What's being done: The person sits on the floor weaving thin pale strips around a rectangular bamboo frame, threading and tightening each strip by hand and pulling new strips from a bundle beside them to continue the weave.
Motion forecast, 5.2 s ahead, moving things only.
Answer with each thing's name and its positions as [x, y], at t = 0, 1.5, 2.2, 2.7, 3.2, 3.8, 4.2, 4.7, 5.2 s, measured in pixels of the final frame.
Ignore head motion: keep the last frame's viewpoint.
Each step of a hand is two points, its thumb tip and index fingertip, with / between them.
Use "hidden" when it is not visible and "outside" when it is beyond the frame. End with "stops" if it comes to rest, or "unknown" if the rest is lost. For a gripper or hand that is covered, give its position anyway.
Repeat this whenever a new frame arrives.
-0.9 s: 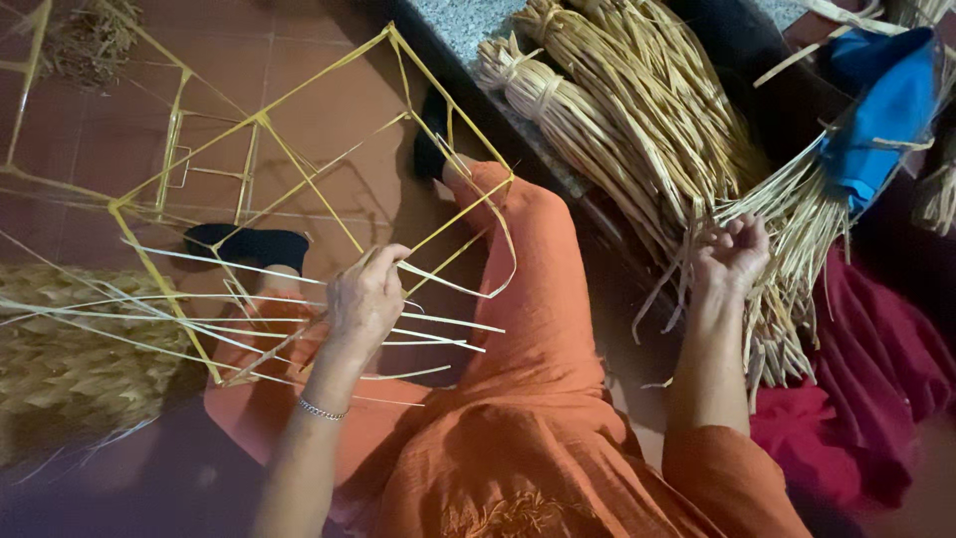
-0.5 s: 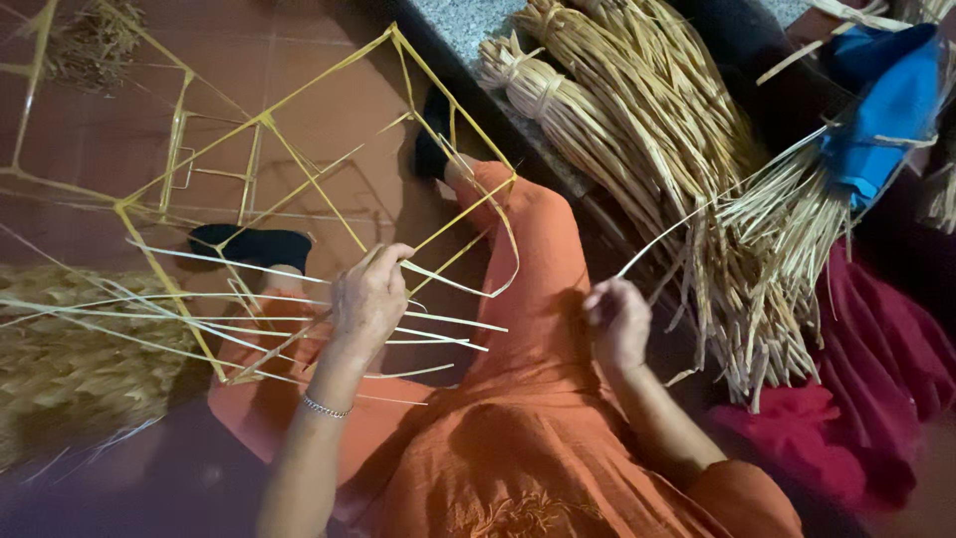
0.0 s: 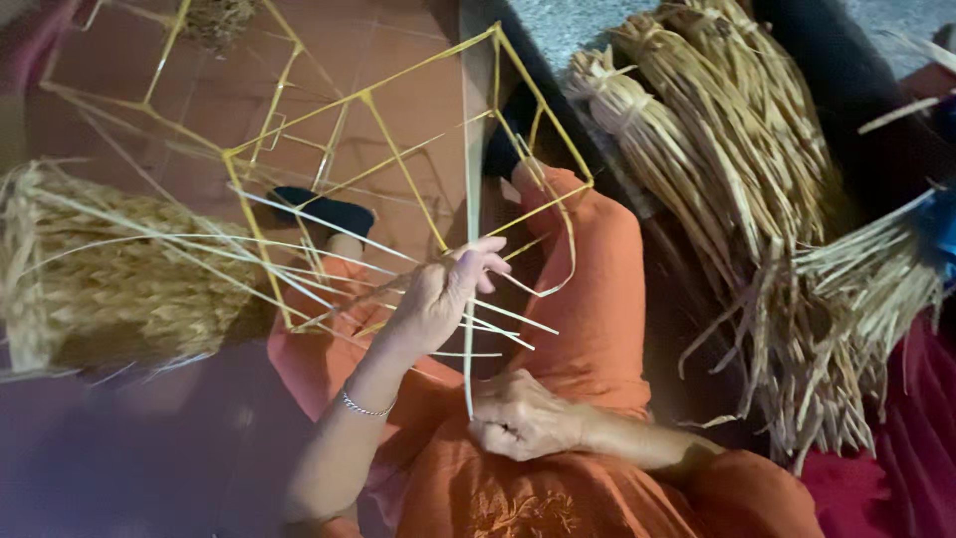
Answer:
long pale strip: [472, 209] [415, 142] [432, 138] [454, 180] [439, 170] [428, 160] [429, 147] [433, 132] [431, 137]
tan binding strip: [571, 265] [530, 216] [518, 274] [495, 185] [521, 196] [502, 103] [500, 182] [536, 200] [539, 213]
left hand: [475, 254]/[499, 245] [426, 154]/[437, 159] [465, 217]/[463, 211] [467, 242]/[461, 216] [475, 223]/[474, 223] [478, 235]/[460, 210] [480, 234]/[478, 228] stops
right hand: [486, 425]/[494, 428] [525, 293]/[523, 298] [537, 294]/[539, 297] [582, 109]/[551, 134] [561, 161]/[564, 184] [504, 30]/[460, 72] [495, 113]/[503, 108] [476, 259]/[473, 253] [476, 262]/[475, 251]

